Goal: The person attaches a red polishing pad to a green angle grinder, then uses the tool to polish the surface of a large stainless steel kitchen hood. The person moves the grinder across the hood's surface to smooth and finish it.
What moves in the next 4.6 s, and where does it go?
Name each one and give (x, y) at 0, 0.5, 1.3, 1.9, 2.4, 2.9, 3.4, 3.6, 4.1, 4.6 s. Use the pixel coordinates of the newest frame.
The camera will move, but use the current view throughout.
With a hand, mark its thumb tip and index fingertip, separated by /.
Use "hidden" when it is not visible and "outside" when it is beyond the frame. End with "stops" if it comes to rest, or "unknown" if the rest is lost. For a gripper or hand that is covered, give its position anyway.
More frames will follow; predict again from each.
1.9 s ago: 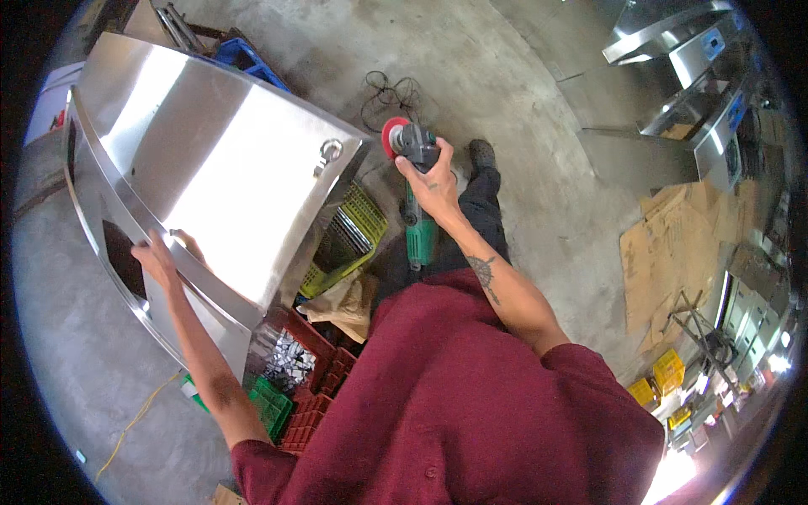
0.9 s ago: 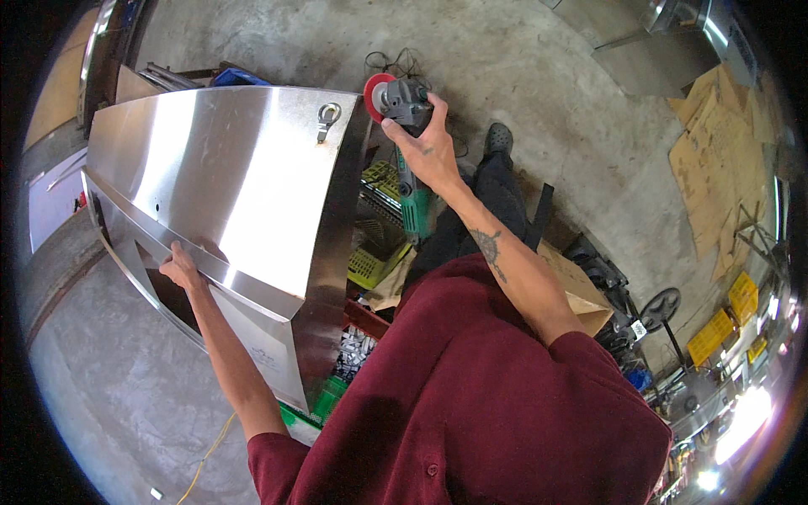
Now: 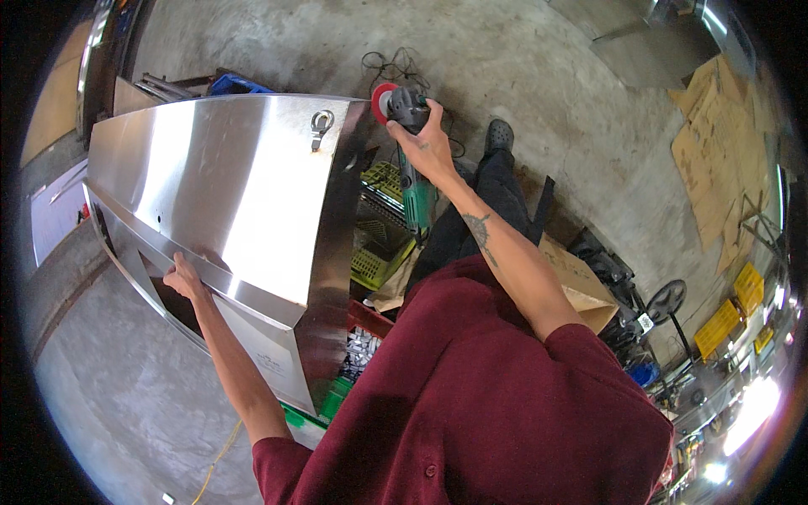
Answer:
green angle grinder with red pad: (412, 151) (409, 153) (402, 160) (436, 151) (486, 100) (417, 14) (411, 54) (419, 73) (408, 89) (403, 100)
left hand: (179, 250)/(175, 265) (179, 251)/(174, 266) (180, 251)/(177, 266) (187, 252)/(184, 263) (293, 326)/(291, 329) (292, 328)/(285, 339) (254, 358)/(240, 367) (242, 360)/(228, 366) (237, 351)/(228, 353) (235, 348)/(218, 361)
right hand: (389, 123)/(429, 99) (390, 122)/(431, 101) (378, 130)/(422, 99) (412, 116)/(447, 97) (476, 98)/(483, 102) (420, 47)/(408, 13) (421, 87)/(405, 16) (425, 100)/(411, 33) (410, 109)/(398, 49) (405, 117)/(393, 62)

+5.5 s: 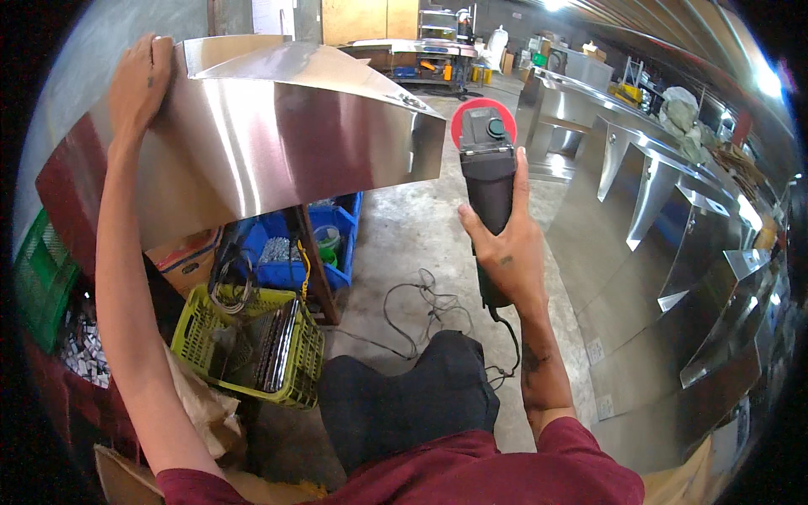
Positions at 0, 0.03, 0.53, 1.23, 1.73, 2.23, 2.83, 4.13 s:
green angle grinder with red pad: (489, 192) (493, 194) (484, 185) (448, 172) (412, 161) (374, 148) (322, 128) (248, 127)
left hand: (161, 42)/(153, 40) (162, 42)/(155, 41) (161, 37)/(156, 43) (164, 38)/(158, 43) (169, 35)/(163, 35) (173, 33)/(168, 38) (173, 29)/(170, 34) (171, 35)/(166, 44)
right hand: (463, 208)/(524, 147) (469, 209)/(529, 151) (461, 204)/(523, 144) (426, 196)/(490, 121) (388, 187)/(453, 99) (352, 176)/(414, 76) (303, 158)/(359, 45) (233, 154)/(275, 32)

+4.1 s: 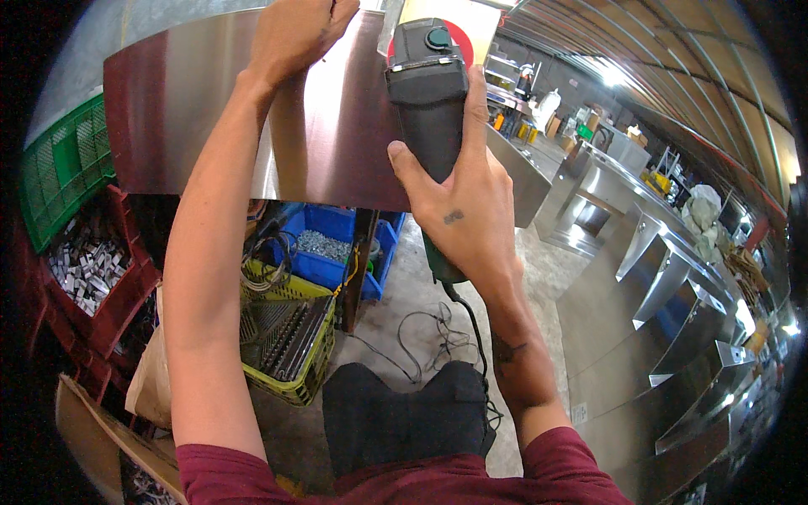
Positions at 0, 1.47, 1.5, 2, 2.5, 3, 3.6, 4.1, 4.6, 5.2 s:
green angle grinder with red pad: (433, 136) (519, 209) (519, 206) (499, 192) (511, 195) (532, 221) (566, 256) (501, 173) (436, 142) (454, 86)
left hand: outside/(327, 2) outside outside outside/(310, 1) outside/(307, 0) outside/(307, 0) outside/(307, 2) (278, 1)/(271, 9) stops
right hand: (404, 152)/(490, 70) (487, 222)/(563, 169) (487, 221)/(562, 168) (472, 205)/(548, 155) (486, 208)/(557, 161) (507, 227)/(573, 192) (552, 248)/(596, 238) (473, 190)/(548, 119) (406, 161)/(479, 79) (410, 87)/(494, 29)

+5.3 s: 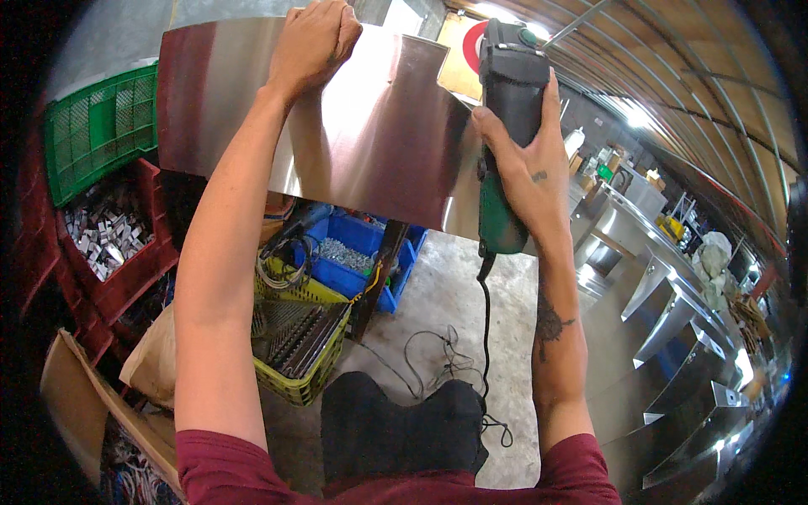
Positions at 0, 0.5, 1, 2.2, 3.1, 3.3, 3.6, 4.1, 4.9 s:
green angle grinder with red pad: (515, 124) (482, 174) (500, 120) (643, 206) (603, 258) (600, 261) stops
left hand: (349, 17)/(340, 22) (348, 16)/(339, 20) (345, 16)/(336, 20) (279, 46)/(270, 62) (289, 68)/(275, 86) (294, 63)/(279, 81) (302, 53)/(285, 74) stops
right hand: (478, 118)/(548, 79) (456, 184)/(525, 120) (471, 113)/(538, 67) (655, 201)/(625, 210) (585, 249)/(607, 242) (579, 249)/(605, 244) stops

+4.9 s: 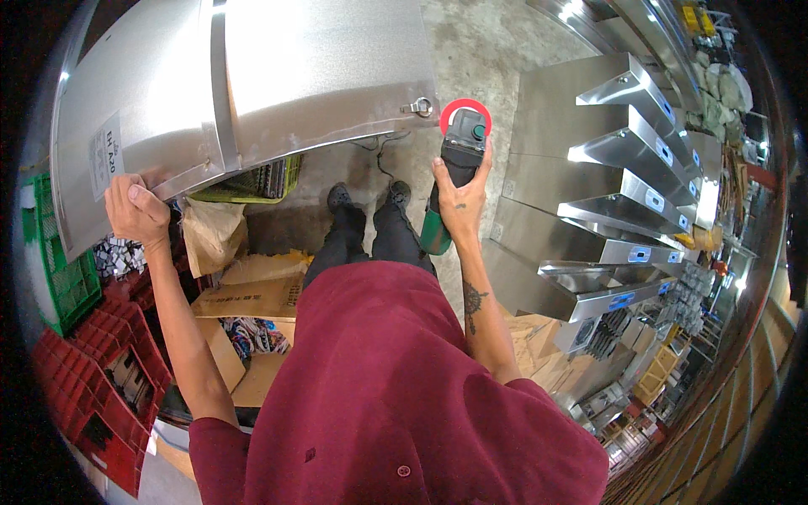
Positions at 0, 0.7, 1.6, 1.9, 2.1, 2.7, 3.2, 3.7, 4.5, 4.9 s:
green angle grinder with red pad: (460, 170) (450, 177) (436, 180) (430, 179) (423, 179) (462, 168) (453, 168) (452, 172) (445, 175) (447, 175)
right hand: (437, 162)/(490, 138) (428, 169)/(482, 141) (412, 177)/(470, 140) (404, 179)/(458, 138) (401, 181)/(458, 136) (441, 156)/(492, 135) (430, 160)/(483, 136) (430, 163)/(482, 140) (422, 166)/(477, 140) (423, 168)/(476, 139)

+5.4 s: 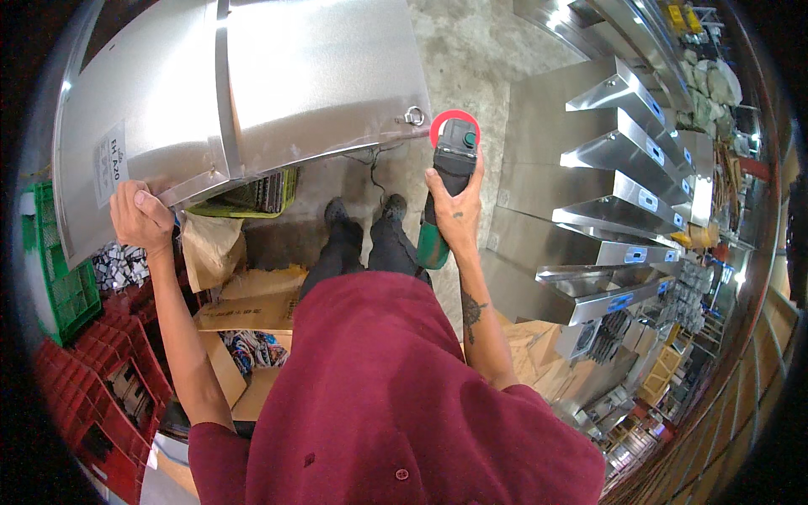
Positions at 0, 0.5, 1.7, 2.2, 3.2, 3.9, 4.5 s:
green angle grinder with red pad: (451, 182) (429, 190) (422, 187) (425, 183) (432, 185) (406, 191) (410, 189)
right hand: (430, 174)/(479, 149) (405, 188)/(454, 152) (399, 187)/(454, 142) (402, 181)/(456, 140) (409, 183)/(467, 144) (381, 191)/(440, 143) (385, 189)/(443, 144)

